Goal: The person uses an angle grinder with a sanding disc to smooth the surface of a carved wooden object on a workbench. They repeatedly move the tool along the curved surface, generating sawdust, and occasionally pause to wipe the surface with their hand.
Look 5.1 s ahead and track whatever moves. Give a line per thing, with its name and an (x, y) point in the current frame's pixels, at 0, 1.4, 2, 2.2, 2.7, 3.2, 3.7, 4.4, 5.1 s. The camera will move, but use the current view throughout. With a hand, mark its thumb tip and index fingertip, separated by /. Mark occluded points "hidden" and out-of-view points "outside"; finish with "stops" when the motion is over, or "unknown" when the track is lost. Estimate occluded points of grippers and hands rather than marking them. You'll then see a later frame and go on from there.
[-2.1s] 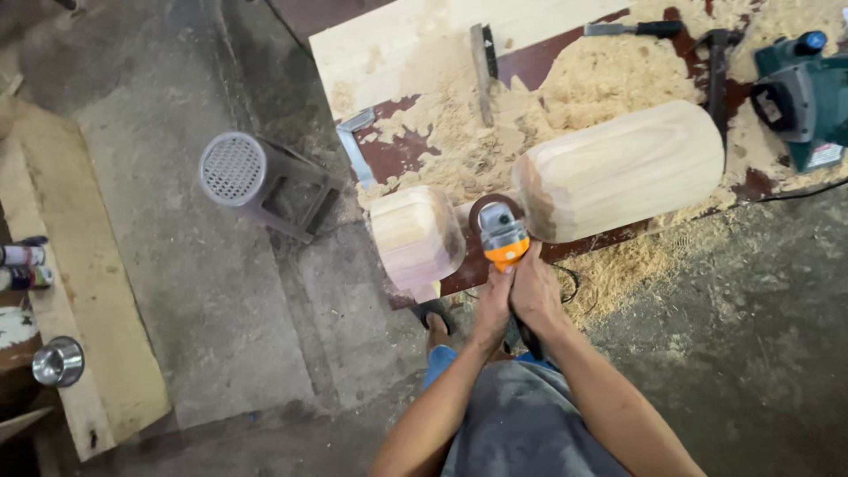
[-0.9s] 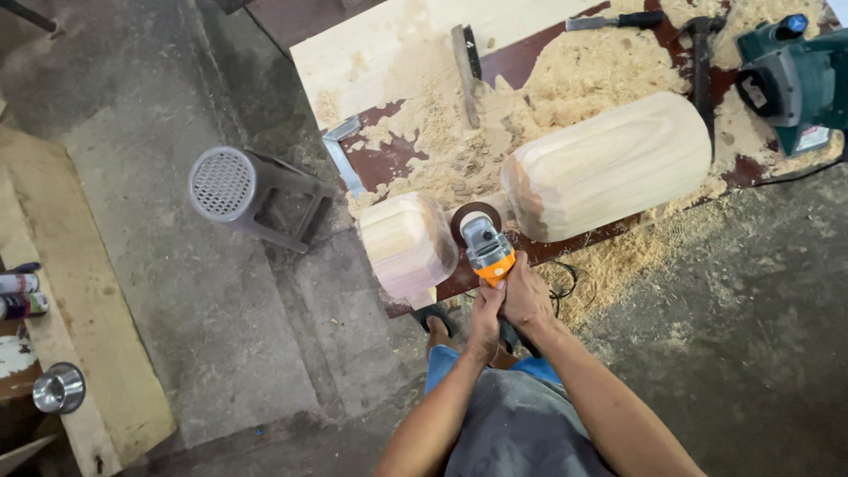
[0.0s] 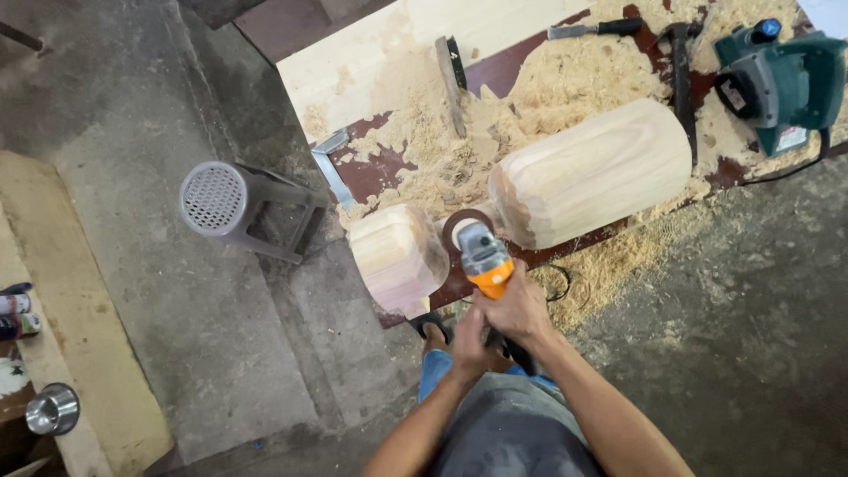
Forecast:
orange angle grinder: (492, 276) (523, 273) (480, 245) (485, 246) (483, 239) (477, 237) (477, 234) (481, 248) (474, 249)
left hand: (511, 335)/(497, 299) (484, 287)/(525, 289) (483, 264)/(497, 256) (485, 261)/(505, 255) (482, 253)/(500, 254) (480, 248)/(497, 252) (568, 410)/(566, 375) (473, 289)/(507, 293) (471, 268)/(498, 262)
right hand: (477, 293)/(512, 265) (505, 291)/(544, 267) (468, 265)/(511, 228) (476, 260)/(512, 242) (477, 256)/(508, 243) (477, 244)/(502, 240) (471, 258)/(509, 226) (472, 272)/(510, 248) (463, 269)/(500, 250)

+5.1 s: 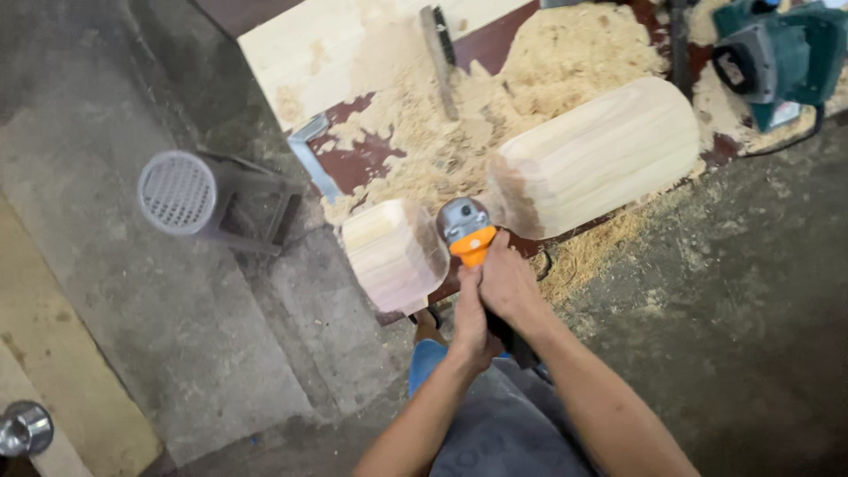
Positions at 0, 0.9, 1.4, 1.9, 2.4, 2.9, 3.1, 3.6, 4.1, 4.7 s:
orange angle grinder: (473, 244) (474, 242) (478, 232) (477, 235) (487, 232) (482, 240) (480, 244) (492, 246) (487, 256) (489, 265)
left hand: (473, 267)/(499, 257) (472, 266)/(492, 257) (480, 255)/(507, 252) (480, 252)/(502, 243) (489, 250)/(504, 243) (483, 265)/(500, 258) (482, 267)/(500, 259) (493, 271)/(505, 265) (490, 283)/(498, 270) (491, 292)/(493, 273)
right hand: (462, 266)/(499, 243) (462, 263)/(498, 246) (469, 259)/(505, 238) (473, 256)/(509, 232) (478, 250)/(514, 231) (477, 262)/(511, 242) (475, 264)/(507, 242) (481, 266)/(517, 247) (481, 272)/(513, 256) (478, 281)/(511, 262)

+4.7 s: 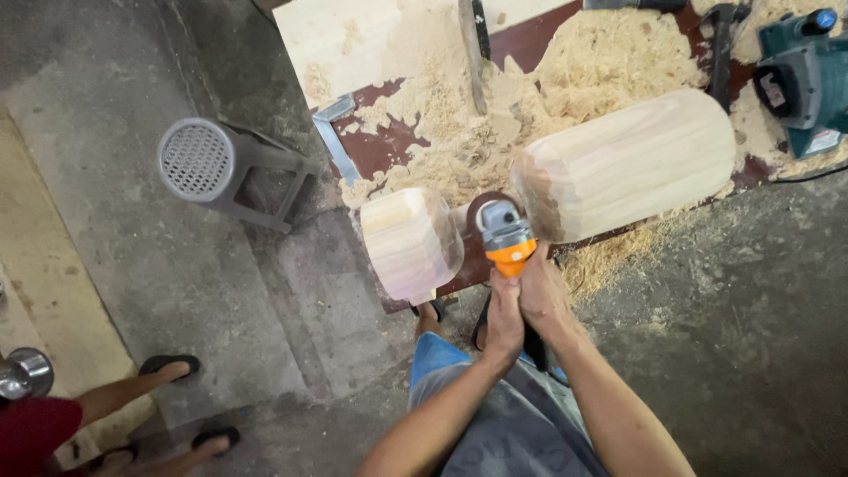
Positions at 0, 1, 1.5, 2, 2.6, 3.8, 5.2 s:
orange angle grinder: (510, 253) (510, 256) (505, 242) (511, 250) (509, 259) (510, 259) (575, 351)
left hand: (510, 280)/(513, 261) (510, 282)/(515, 263) (505, 270)/(513, 253) (510, 278)/(514, 259) (507, 287)/(511, 262) (510, 289)/(511, 264) (473, 236)/(471, 206)
right hand: (498, 268)/(532, 252) (493, 272)/(534, 253) (493, 260)/(531, 241) (498, 267)/(534, 248) (495, 275)/(528, 256) (496, 274)/(530, 259) (557, 361)/(591, 343)

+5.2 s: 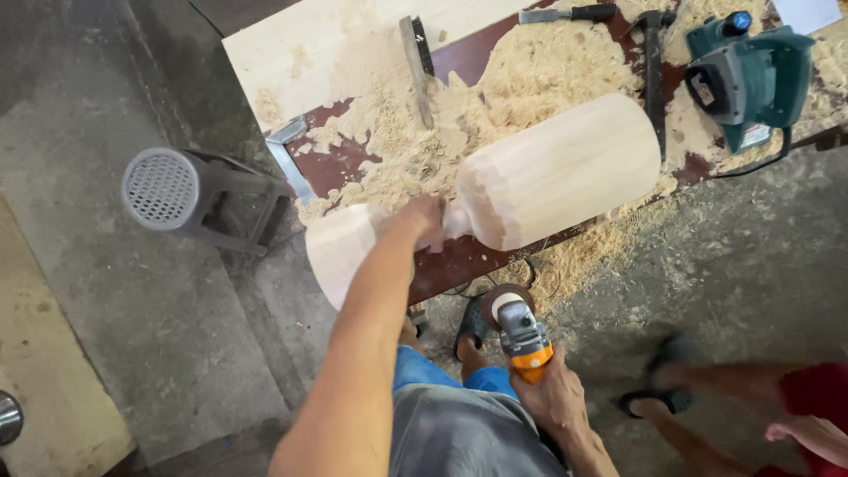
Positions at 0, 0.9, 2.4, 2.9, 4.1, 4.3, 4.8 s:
orange angle grinder: (531, 359) (477, 263) (460, 245) (465, 246) (472, 241) (469, 234) (474, 227)
left hand: (433, 248)/(433, 220) (484, 286)/(492, 275) (460, 262)/(480, 257) (462, 265)/(479, 257) (471, 255)/(494, 251) (471, 246)/(493, 247) (475, 235)/(497, 240)
right hand: (512, 369)/(548, 351) (459, 284)/(496, 266) (448, 265)/(487, 247) (458, 260)/(491, 249) (463, 262)/(503, 243) (460, 254)/(497, 241) (463, 254)/(475, 241)

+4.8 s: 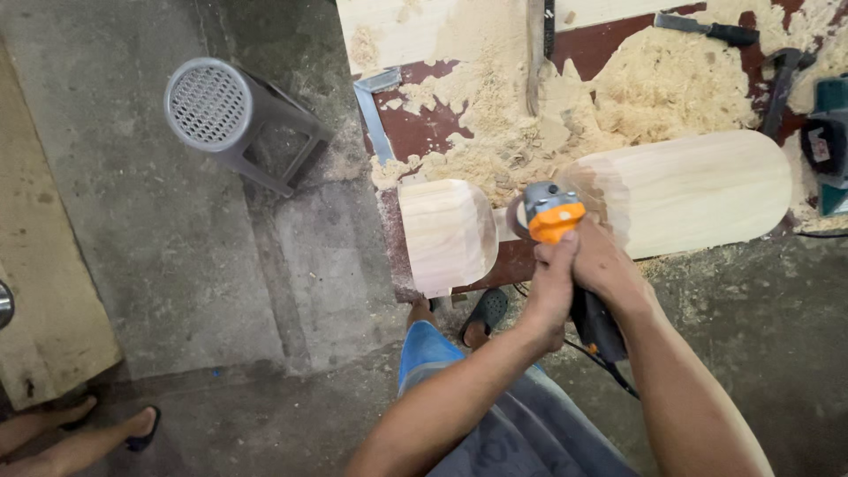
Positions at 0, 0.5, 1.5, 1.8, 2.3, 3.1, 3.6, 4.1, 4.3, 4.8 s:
orange angle grinder: (556, 221) (551, 235) (541, 260) (548, 254) (535, 250) stops
left hand: (568, 234)/(573, 238) (561, 253)/(564, 247) (543, 284)/(546, 275) (550, 279)/(550, 267) (536, 277)/(542, 263) (544, 274)/(544, 264) (542, 282)/(539, 263) (537, 283)/(542, 265) (530, 279)/(532, 261) (540, 279)/(541, 261)
right hand: (540, 248)/(547, 234) (543, 246)/(557, 246) (525, 276)/(563, 257) (527, 269)/(568, 256) (532, 266)/(561, 252) (524, 268)/(564, 250) (526, 272)/(565, 257) (526, 271)/(561, 253) (519, 268)/(551, 253) (527, 268)/(554, 256)

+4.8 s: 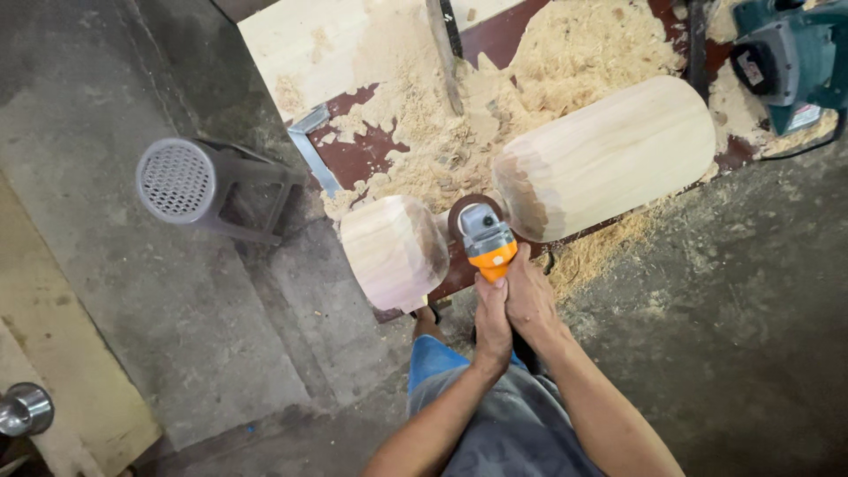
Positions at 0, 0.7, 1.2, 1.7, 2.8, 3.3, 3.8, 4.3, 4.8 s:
orange angle grinder: (493, 257) (488, 260) (506, 259) (572, 345) (518, 286) (502, 270) (499, 265) (501, 248) (492, 241)
carved wooden piece: (538, 187) (538, 187) (538, 187) (537, 194) (542, 206) stops
left hand: (498, 281)/(501, 262) (495, 284)/(499, 264) (505, 291)/(510, 287) (476, 239)/(466, 197) (522, 325)/(529, 307) (505, 293)/(519, 282) (501, 285)/(517, 274) (503, 270)/(526, 266) (497, 259)/(528, 262)
right hand: (491, 272)/(518, 254) (486, 274)/(512, 256) (492, 277)/(527, 256) (551, 359)/(590, 336) (501, 310)/(538, 287) (483, 290)/(523, 273) (494, 279)/(527, 261) (486, 272)/(527, 251) (480, 269)/(523, 240)

